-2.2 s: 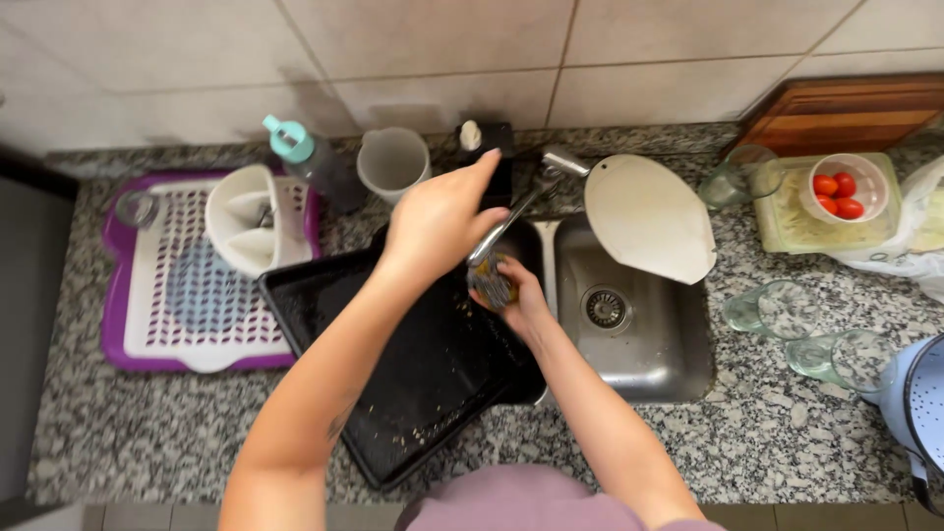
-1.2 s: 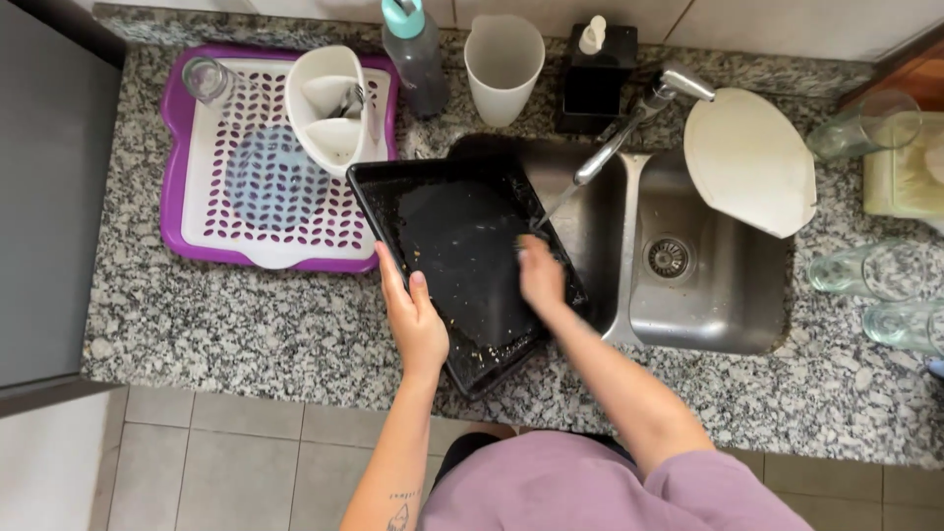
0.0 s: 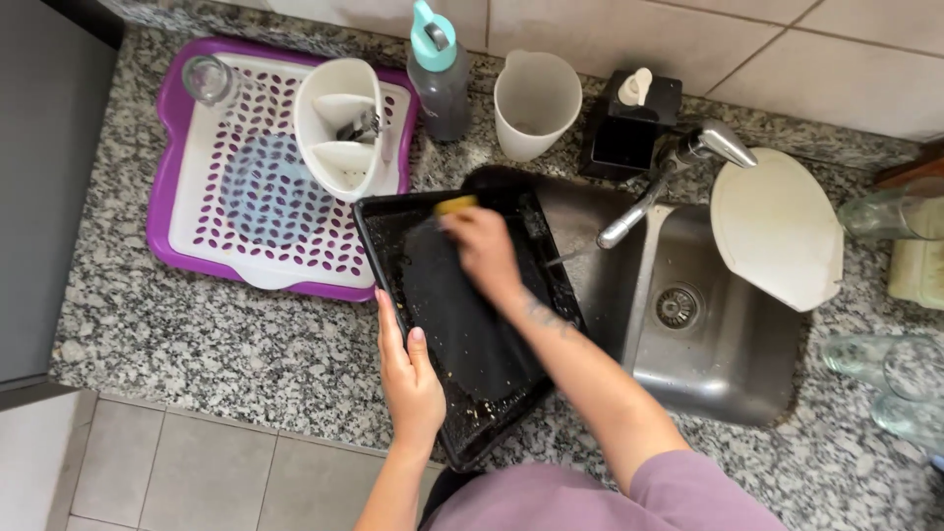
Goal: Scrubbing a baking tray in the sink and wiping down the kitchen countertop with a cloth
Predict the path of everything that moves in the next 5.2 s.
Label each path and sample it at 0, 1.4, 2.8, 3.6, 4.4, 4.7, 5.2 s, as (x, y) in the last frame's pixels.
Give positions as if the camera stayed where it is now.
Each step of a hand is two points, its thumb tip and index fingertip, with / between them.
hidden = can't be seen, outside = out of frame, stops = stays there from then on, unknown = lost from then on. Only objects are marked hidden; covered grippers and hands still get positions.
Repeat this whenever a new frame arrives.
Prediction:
yellow sponge with steel scourer: (456, 209) (520, 363) (497, 375) (480, 398) (490, 397) (474, 409) (530, 383)
left hand: (414, 331)/(382, 293) (409, 336)/(379, 303) (405, 341)/(376, 308) stops
right hand: (466, 238)/(450, 223) (523, 384)/(519, 383) (486, 403)/(490, 399) (468, 423)/(474, 416) (495, 409)/(494, 407) (491, 422)/(485, 422) (524, 399)/(521, 402)

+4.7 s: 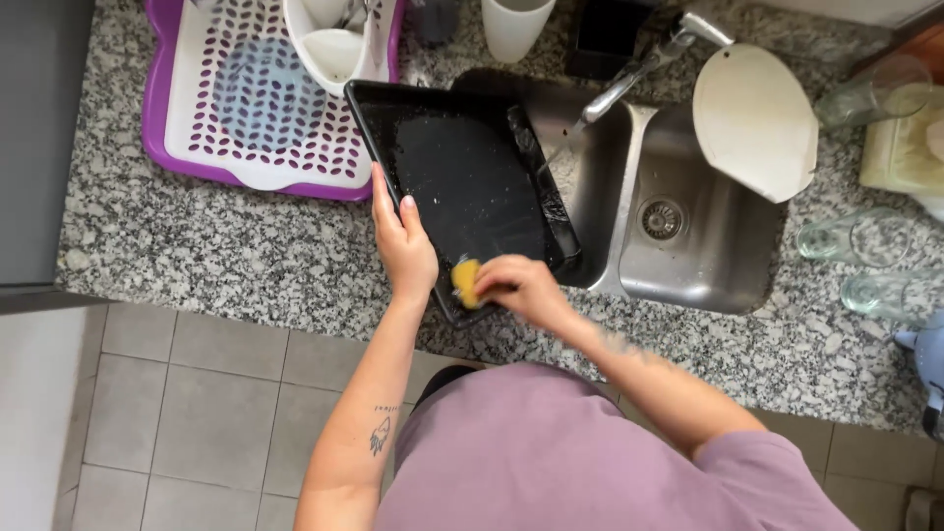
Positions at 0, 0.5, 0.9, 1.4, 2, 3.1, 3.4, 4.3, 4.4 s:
yellow sponge with steel scourer: (468, 282) (520, 259) (543, 251) (540, 235) (425, 203) (387, 154) (409, 200) (453, 128) (527, 146)
left hand: (403, 202)/(373, 169) (402, 203)/(370, 170) (402, 204)/(371, 171) (403, 204)/(373, 170) (398, 199)/(371, 167) (380, 204)/(360, 171) (383, 204)/(361, 171) (393, 194)/(371, 161) (395, 194)/(372, 160)
right hand: (484, 295)/(478, 291) (515, 277)/(512, 276) (550, 262)/(539, 264) (534, 249)/(532, 241) (432, 224)/(430, 209) (388, 183)/(382, 173) (407, 226)/(403, 216) (453, 148)/(450, 133) (510, 152)/(511, 141)

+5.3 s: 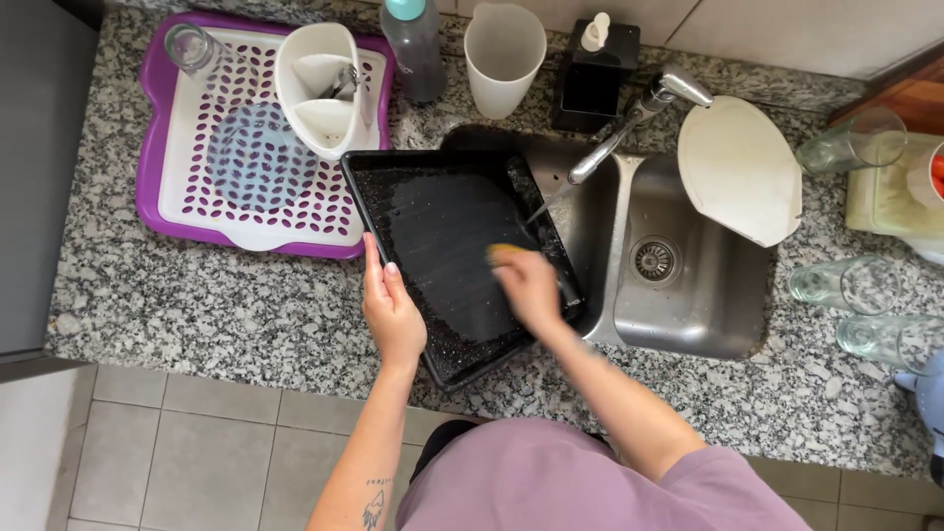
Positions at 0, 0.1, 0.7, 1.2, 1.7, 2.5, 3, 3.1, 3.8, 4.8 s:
yellow sponge with steel scourer: (503, 255) (546, 261) (455, 263) (395, 179) (514, 173) (505, 168) (504, 276) (504, 303) (534, 188) (540, 187)
right hand: (497, 270)/(498, 260) (530, 271)/(533, 262) (454, 287)/(450, 270) (399, 206)/(393, 189) (513, 189)/(512, 177) (503, 177)/(508, 166) (528, 298)/(545, 292) (492, 308)/(510, 298) (525, 173)/(533, 174) (539, 158)/(531, 165)

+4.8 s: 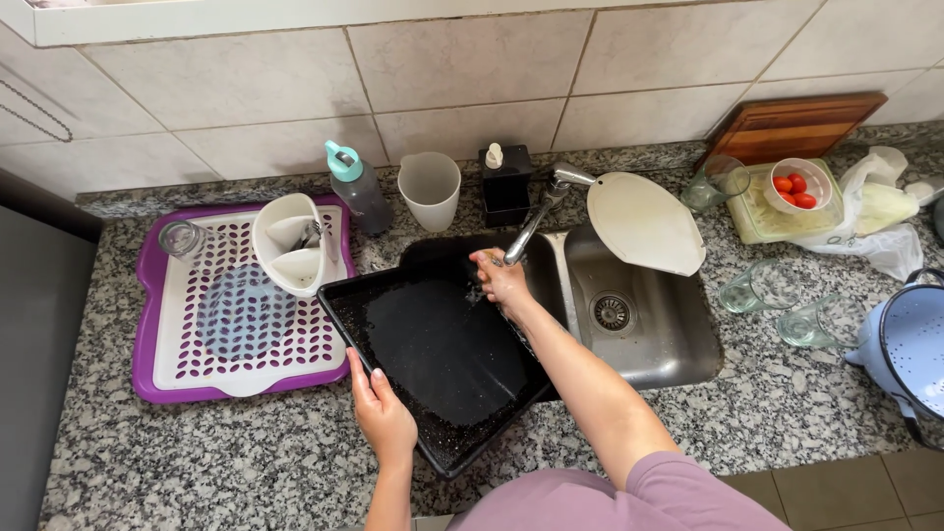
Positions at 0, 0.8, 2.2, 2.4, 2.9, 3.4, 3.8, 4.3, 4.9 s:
black baking tray: (437, 358) (435, 358) (434, 356) (436, 364) (454, 387) (547, 369) (551, 369) (558, 390) (600, 368)
yellow sponge with steel scourer: (487, 274) hidden (508, 278) (483, 286) stops
left hand: (373, 373)/(348, 349) (372, 374)/(347, 350) (414, 394)/(357, 364) (430, 409)/(363, 363) (424, 471)/(354, 432) (440, 422)/(417, 377) (430, 353)/(437, 314) (470, 299)/(478, 286) (487, 318)/(479, 309)
right hand: (479, 252)/(474, 259) (495, 237)/(499, 272) (499, 270)/(513, 265) (511, 306)/(518, 285) (554, 315)/(551, 311) (637, 321)/(631, 318) (669, 377)/(660, 371) (657, 465)/(674, 444) (578, 482)/(606, 471)

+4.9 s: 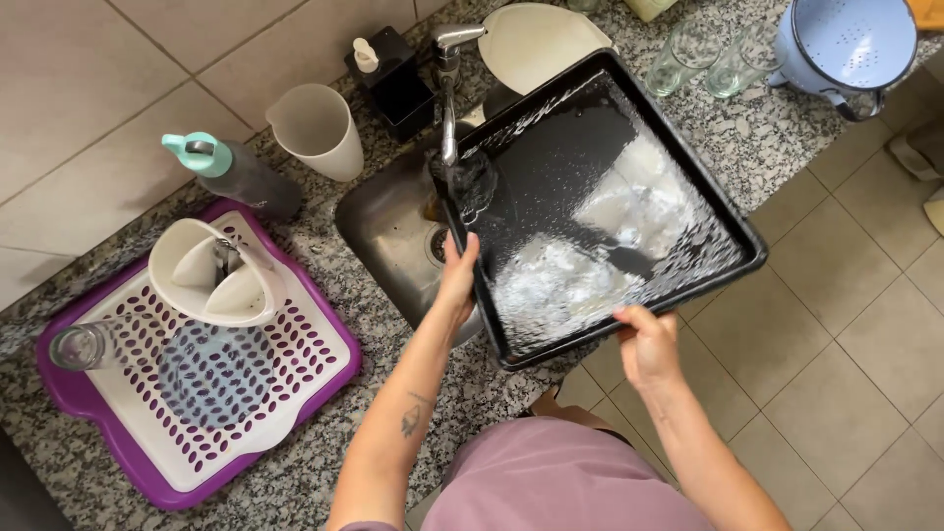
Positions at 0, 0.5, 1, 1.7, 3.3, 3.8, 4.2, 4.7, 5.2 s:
black baking tray: (590, 214) (544, 241) (526, 228) (623, 157) outside outside (623, 83) (576, 177) (512, 310)
left hand: (466, 230)/(450, 227) (457, 196)/(446, 176) (436, 166)/(433, 149) (462, 205)/(449, 195) (487, 76)/(478, 37) (415, 272)/(403, 247) (352, 352)/(354, 337) (428, 278)/(412, 245) (395, 243)/(396, 221)
right hand: (620, 320)/(636, 296) (676, 231)/(634, 231) (630, 244)/(619, 245) (688, 187)/(698, 191) (872, 96)/(899, 97) (825, 55)/(827, 62) unknown

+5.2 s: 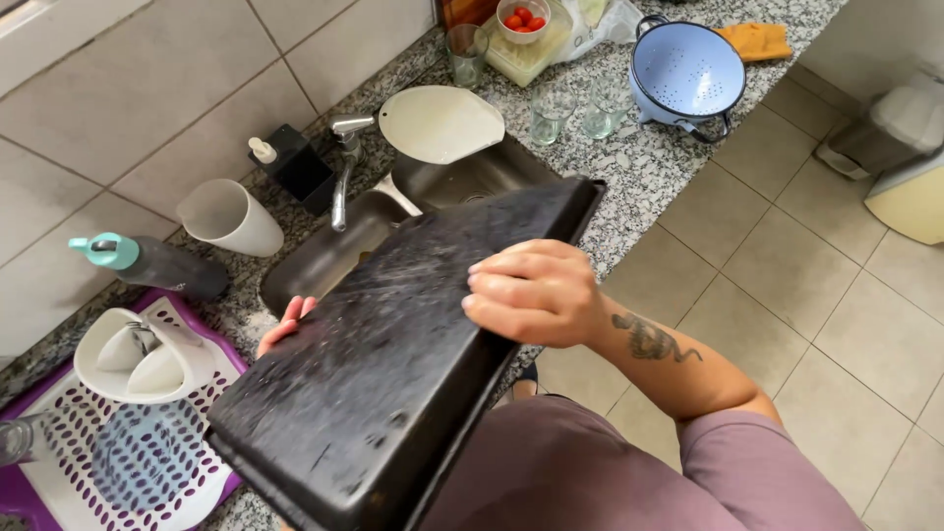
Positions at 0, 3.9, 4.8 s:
black baking tray: (398, 361) (158, 158) (168, 159)
left hand: (321, 315)/(321, 295) (168, 275)/(87, 288) (323, 357)/(291, 347)
right hand: (480, 316)/(468, 313) (121, 90)/(98, 96) (441, 216)/(415, 209)

